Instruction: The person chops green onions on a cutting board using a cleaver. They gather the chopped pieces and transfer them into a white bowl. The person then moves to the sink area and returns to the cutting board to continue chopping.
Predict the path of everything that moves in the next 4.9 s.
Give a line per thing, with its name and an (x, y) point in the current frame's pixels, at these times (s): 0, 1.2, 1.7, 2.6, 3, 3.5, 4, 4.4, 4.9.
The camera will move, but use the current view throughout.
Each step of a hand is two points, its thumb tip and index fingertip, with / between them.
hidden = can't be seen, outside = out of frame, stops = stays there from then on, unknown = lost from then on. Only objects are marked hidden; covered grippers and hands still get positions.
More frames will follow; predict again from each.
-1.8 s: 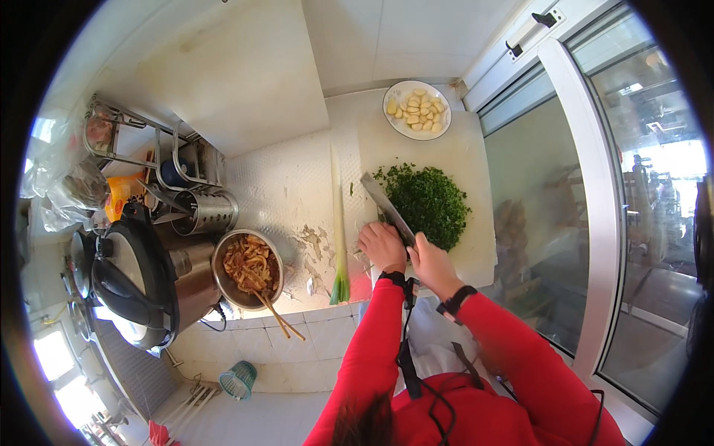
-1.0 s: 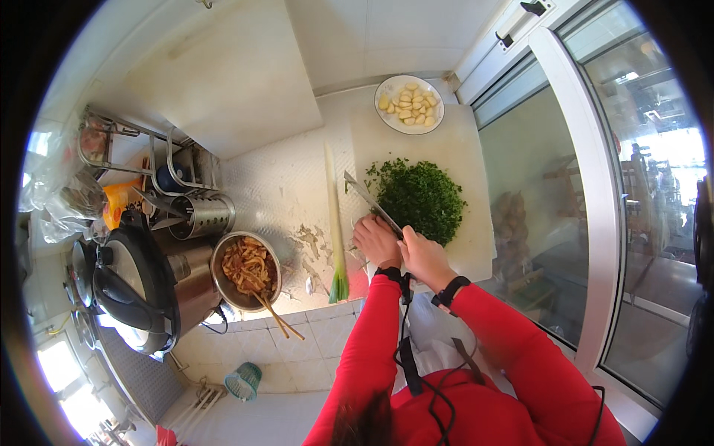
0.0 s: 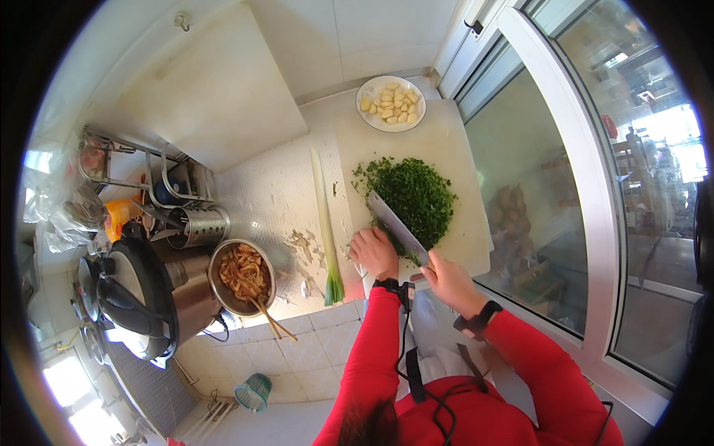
cleaver with wooden handle: (400, 230) (378, 218) (383, 225) (389, 225) (368, 216) (373, 226) (391, 235) (376, 217) (385, 234)
right hand: (423, 268)/(432, 264) (407, 254)/(413, 249) (411, 260)/(418, 254) (418, 257)/(427, 251) (397, 249)/(404, 243) (405, 255)/(411, 250) (420, 270)/(428, 263) (401, 254)/(410, 249) (408, 273)/(417, 268)

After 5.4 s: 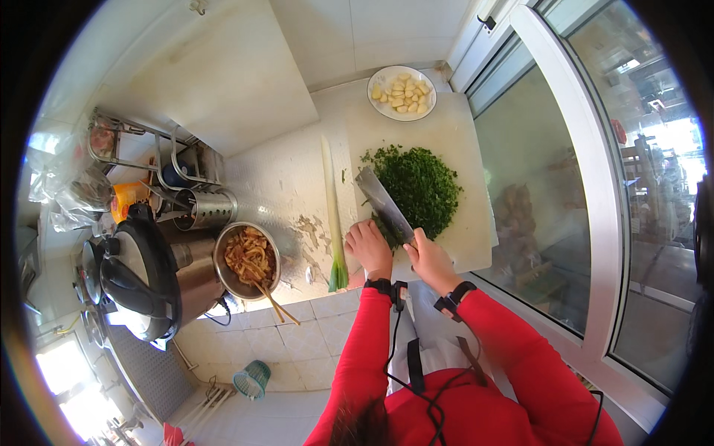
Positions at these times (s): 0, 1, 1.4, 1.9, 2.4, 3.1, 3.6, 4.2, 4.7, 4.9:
cleaver with wooden handle: (387, 207) (386, 216) (368, 210) (387, 225) (383, 215) (380, 211) (392, 226) (399, 216) (402, 212) (393, 217)
left hand: (372, 222)/(368, 221) (371, 222)/(368, 225) (373, 226)/(369, 227) (371, 223)/(368, 227) (369, 222)/(366, 225) (368, 219)/(365, 224) (376, 231)/(369, 228) (378, 203)/(370, 199) (367, 216)/(362, 213) (371, 217)/(367, 220)
right hand: (406, 246)/(416, 243) (406, 254)/(415, 249) (394, 248)/(400, 243) (410, 263)/(419, 256) (406, 254)/(415, 247) (404, 249)/(413, 244) (415, 262)/(423, 256) (420, 254)/(429, 252) (422, 252)/(432, 250) (415, 254)/(425, 251)

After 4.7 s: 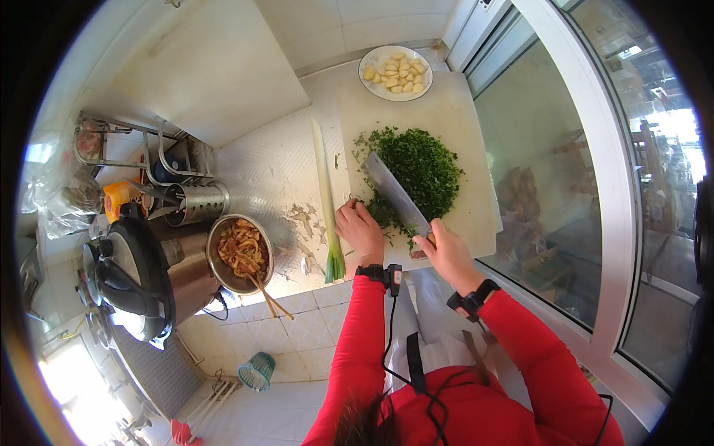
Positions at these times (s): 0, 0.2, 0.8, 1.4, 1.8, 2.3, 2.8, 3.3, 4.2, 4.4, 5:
cleaver with wooden handle: (399, 197) (390, 202) (381, 191) (371, 188) (379, 202) (385, 205) (383, 201) (373, 187) (381, 205) (370, 196) (373, 199)
bunch of green herb stems: (377, 212) (381, 214) (383, 213) (380, 211) (379, 211) (377, 211) (375, 211) (377, 212) (366, 202) stops
right hand: (421, 239)/(433, 237) (414, 241)/(425, 238) (405, 228)/(413, 227) (395, 224)/(404, 222) (403, 238)/(412, 236) (408, 243)/(418, 240) (404, 238)/(415, 233) (392, 224)/(403, 221) (400, 243)/(412, 239) (390, 233)/(400, 230) (394, 235)/(403, 233)

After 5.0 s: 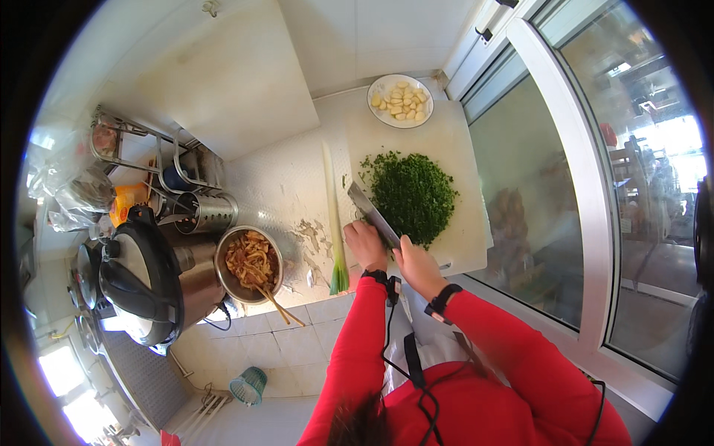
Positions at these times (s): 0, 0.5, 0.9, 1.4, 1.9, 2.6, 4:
cleaver with wooden handle: (376, 217) (381, 224) (368, 208) (372, 215) (379, 227) (380, 228) (401, 209)
left hand: (367, 226)/(363, 226) (366, 225)/(362, 225) (363, 224)/(361, 225) (363, 225)/(361, 226) (362, 226)/(360, 226) (360, 227)/(358, 228) (349, 200)/(348, 191)
right hand: (395, 251)/(403, 248) (400, 256)/(410, 252) (387, 241)/(396, 239) (390, 251)/(399, 248) (398, 259)/(407, 254) (399, 261)/(409, 258) (417, 245)/(426, 244)

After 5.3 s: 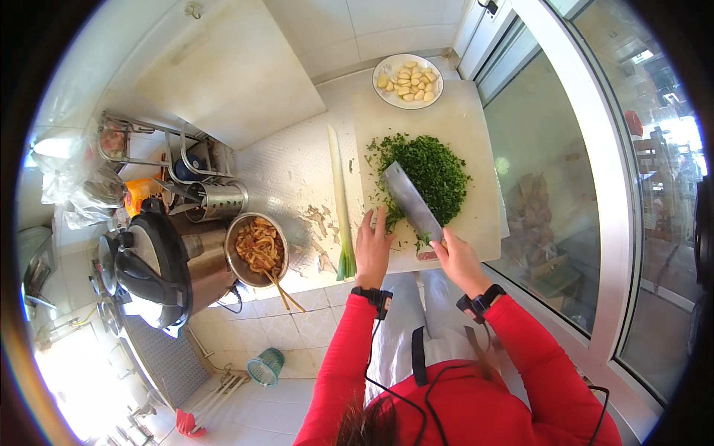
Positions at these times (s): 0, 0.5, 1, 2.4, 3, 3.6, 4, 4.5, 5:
cleaver with wooden handle: (414, 205) (445, 188) (478, 190) (483, 197) stops
bunch of green herb stems: (390, 219) (385, 231) (396, 238) (356, 287) (333, 373) (294, 398) (295, 401) (279, 416) (298, 435)
small green stem piece: hidden hidden hidden hidden (371, 259) (378, 248) (362, 266) (340, 290) (315, 316)
left hand: (391, 234)/(381, 209) (383, 240)/(384, 228) (397, 246)/(389, 225) (341, 265)/(347, 280) (317, 360)/(327, 368) (280, 385)/(288, 393) (282, 386)/(289, 394) (261, 405)/(272, 411) (288, 428)/(298, 431)
right hand: (434, 243)/(445, 241) (456, 230)/(468, 233) (481, 225)/(484, 231) (401, 217)/(399, 218) (384, 229)/(387, 225) (386, 250)/(388, 247) (415, 228)/(419, 229) (433, 209)/(438, 209) (322, 311)/(326, 308)

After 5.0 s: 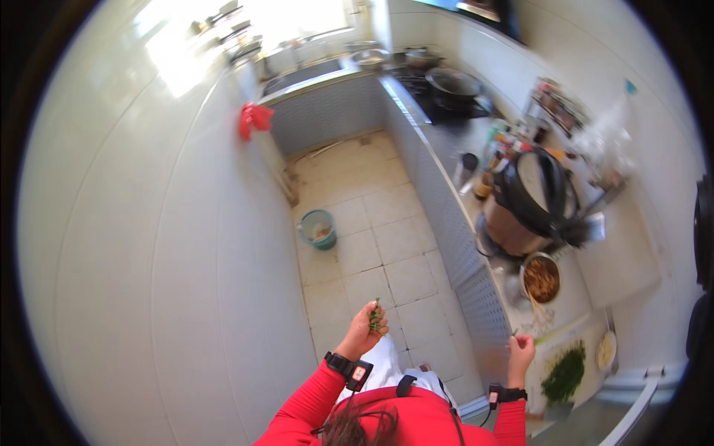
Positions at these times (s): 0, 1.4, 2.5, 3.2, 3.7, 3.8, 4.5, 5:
bunch of green herb stems: (376, 319) (280, 198) (291, 186) hidden hidden hidden hidden hidden
left hand: (374, 302)/(371, 315) (274, 200)/(279, 201) (273, 201)/(278, 192) (278, 207)/(285, 211) (274, 204)/(264, 205) (274, 202)/(265, 206) (287, 159)/(284, 162) (281, 149)/(278, 151)
right hand: (512, 336)/(515, 340) (298, 182)/(300, 183) (281, 196)/(275, 198) (276, 198)/(273, 199) (312, 151)/(312, 152) (316, 150)/(316, 151) (342, 101)/(342, 103) (290, 41)/(292, 43)

